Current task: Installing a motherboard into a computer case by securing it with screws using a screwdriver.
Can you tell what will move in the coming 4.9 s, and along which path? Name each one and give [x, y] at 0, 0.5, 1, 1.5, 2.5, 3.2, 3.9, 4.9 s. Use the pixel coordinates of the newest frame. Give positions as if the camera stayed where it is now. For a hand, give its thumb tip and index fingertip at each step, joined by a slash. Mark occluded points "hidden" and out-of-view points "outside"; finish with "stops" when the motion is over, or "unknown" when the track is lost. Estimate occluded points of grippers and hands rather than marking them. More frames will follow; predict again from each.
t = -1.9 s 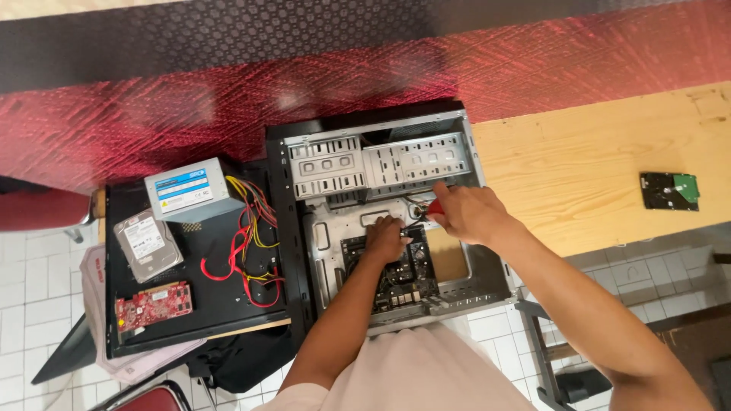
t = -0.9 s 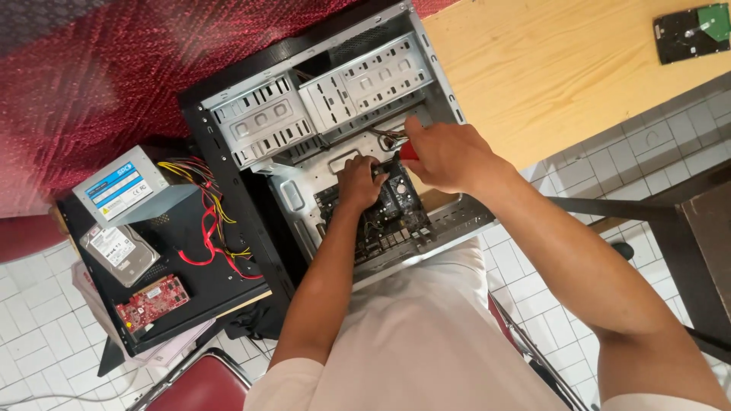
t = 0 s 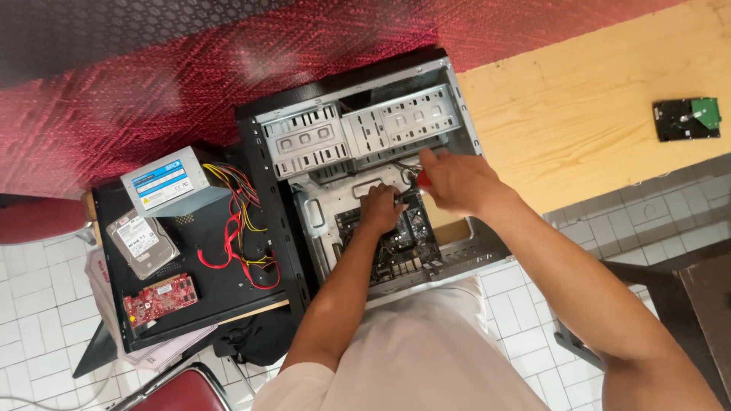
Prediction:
red-handled screwdriver: [421, 180] [414, 178] [439, 175] [416, 169] [413, 180] [423, 176] [414, 172] [408, 180]
left hand: [404, 206]/[397, 196] [404, 205]/[397, 195] [410, 191]/[413, 192] [400, 191]/[404, 184] [401, 195]/[401, 189] [408, 198]/[397, 190] [407, 205]/[399, 196] [411, 211]/[397, 197]
right hand: [426, 186]/[434, 168] [414, 190]/[420, 166] [417, 167]/[442, 140] [400, 184]/[404, 178] [398, 190]/[401, 190] [418, 183]/[420, 168] [411, 178]/[412, 166] [405, 187]/[402, 175]

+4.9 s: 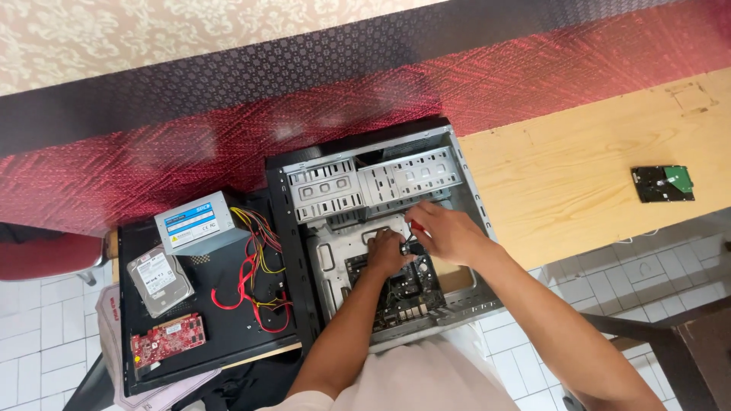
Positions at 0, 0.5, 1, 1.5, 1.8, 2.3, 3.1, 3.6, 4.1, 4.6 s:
red-handled screwdriver: [417, 227] [414, 226] [433, 220] [443, 225] [438, 222] [439, 222] [435, 222] [441, 221] [437, 222] [434, 220]
right hand: [415, 233]/[412, 222] [412, 229]/[421, 222] [430, 225]/[428, 210] [438, 232]/[448, 220] [434, 231]/[449, 215] [438, 233]/[446, 217] [430, 236]/[441, 218] [443, 231]/[450, 216] [436, 230]/[448, 216] [435, 232]/[442, 214]

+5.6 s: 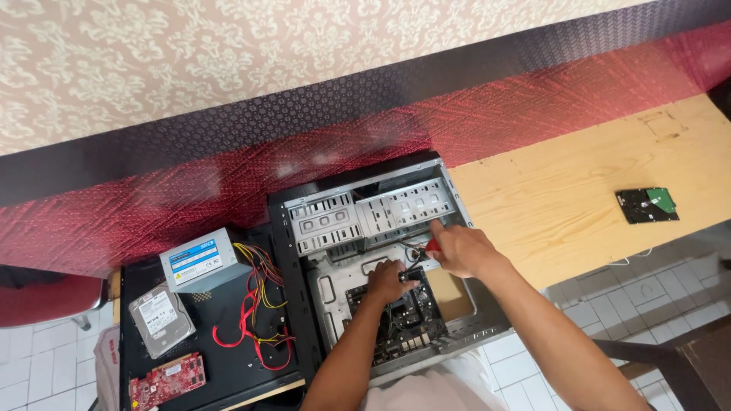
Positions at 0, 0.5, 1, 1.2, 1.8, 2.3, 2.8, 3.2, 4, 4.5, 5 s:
right hand: [431, 257]/[439, 242] [427, 260]/[435, 244] [430, 259]/[435, 242] [424, 261]/[430, 243] [425, 262]/[429, 245] [422, 260]/[427, 240] [419, 265]/[423, 242] [419, 265]/[423, 240] [423, 263]/[428, 237] [420, 259]/[425, 235] [419, 261]/[424, 242]

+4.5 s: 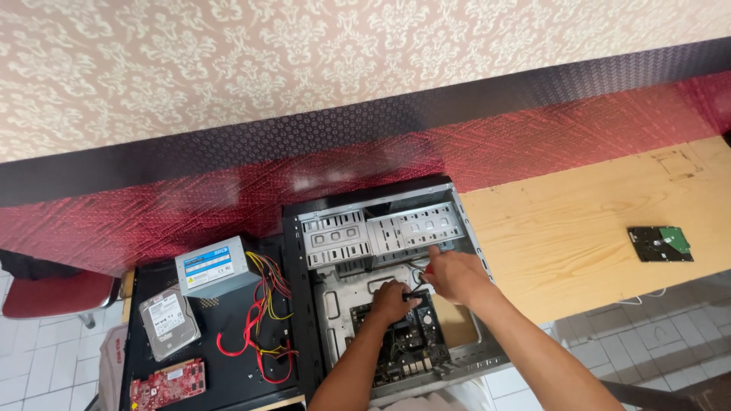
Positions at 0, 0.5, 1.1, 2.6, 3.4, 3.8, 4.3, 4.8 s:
red-handled screwdriver: [427, 272] [427, 275] [427, 271] [425, 287] [417, 288] [425, 279] [420, 289] [423, 289]
right hand: [427, 281]/[432, 258] [426, 283]/[431, 264] [427, 282]/[433, 260] [422, 281]/[432, 267] [415, 280]/[421, 264] [420, 274]/[432, 255] [420, 286]/[423, 273] [415, 287]/[427, 272]

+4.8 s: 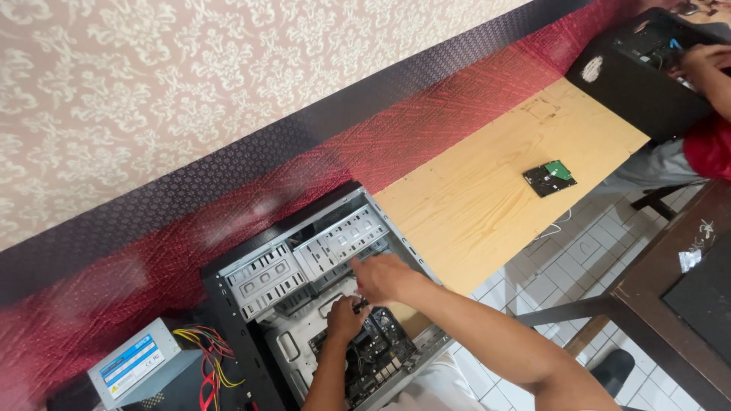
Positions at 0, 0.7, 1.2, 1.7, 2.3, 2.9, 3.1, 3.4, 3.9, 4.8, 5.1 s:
red-handled screwdriver: [361, 295] [366, 284] [368, 273] [368, 280] [367, 275] [365, 273] [362, 283] [363, 280] [367, 271] [366, 280] [351, 285]
left hand: [369, 306]/[359, 302] [372, 304]/[363, 304] [373, 308]/[362, 302] [372, 308]/[360, 302] [373, 308]/[363, 304] [372, 310]/[362, 302] [372, 310]/[361, 302] [373, 310]/[362, 302] [374, 309]/[363, 302] [340, 291]/[337, 285] [339, 299]/[341, 301]
right hand: [352, 296]/[360, 277] [367, 292]/[369, 269] [371, 289]/[375, 270] [374, 289]/[375, 272] [370, 286]/[373, 266] [367, 281]/[370, 260] [365, 292]/[366, 272] [369, 291]/[368, 270] [375, 279]/[370, 263] [391, 283]/[386, 284] [371, 289]/[381, 287]

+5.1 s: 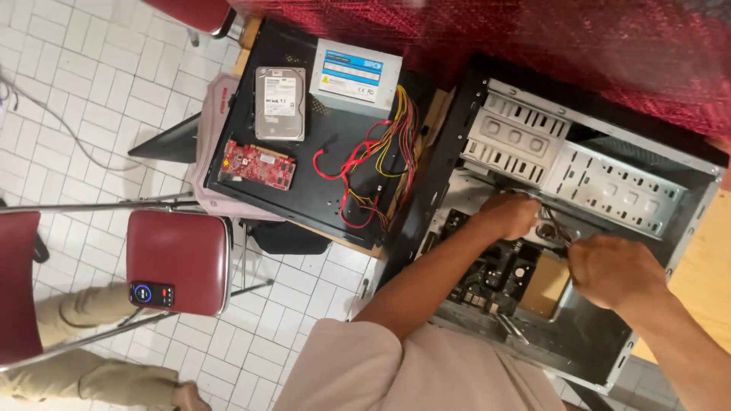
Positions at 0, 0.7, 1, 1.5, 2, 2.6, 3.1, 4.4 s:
left hand: [529, 223]/[527, 226] [537, 248]/[539, 256] [532, 247]/[528, 242] [532, 260]/[521, 236] [529, 259]/[519, 234] [526, 253]/[521, 231] [530, 255]/[523, 234] [536, 249]/[519, 242]
right hand: [583, 267]/[588, 273] [523, 264]/[534, 239] [535, 287]/[530, 284] [539, 264]/[539, 267] [556, 251]/[562, 267] [572, 250]/[574, 267] [569, 243]/[569, 258] [571, 229]/[567, 245]

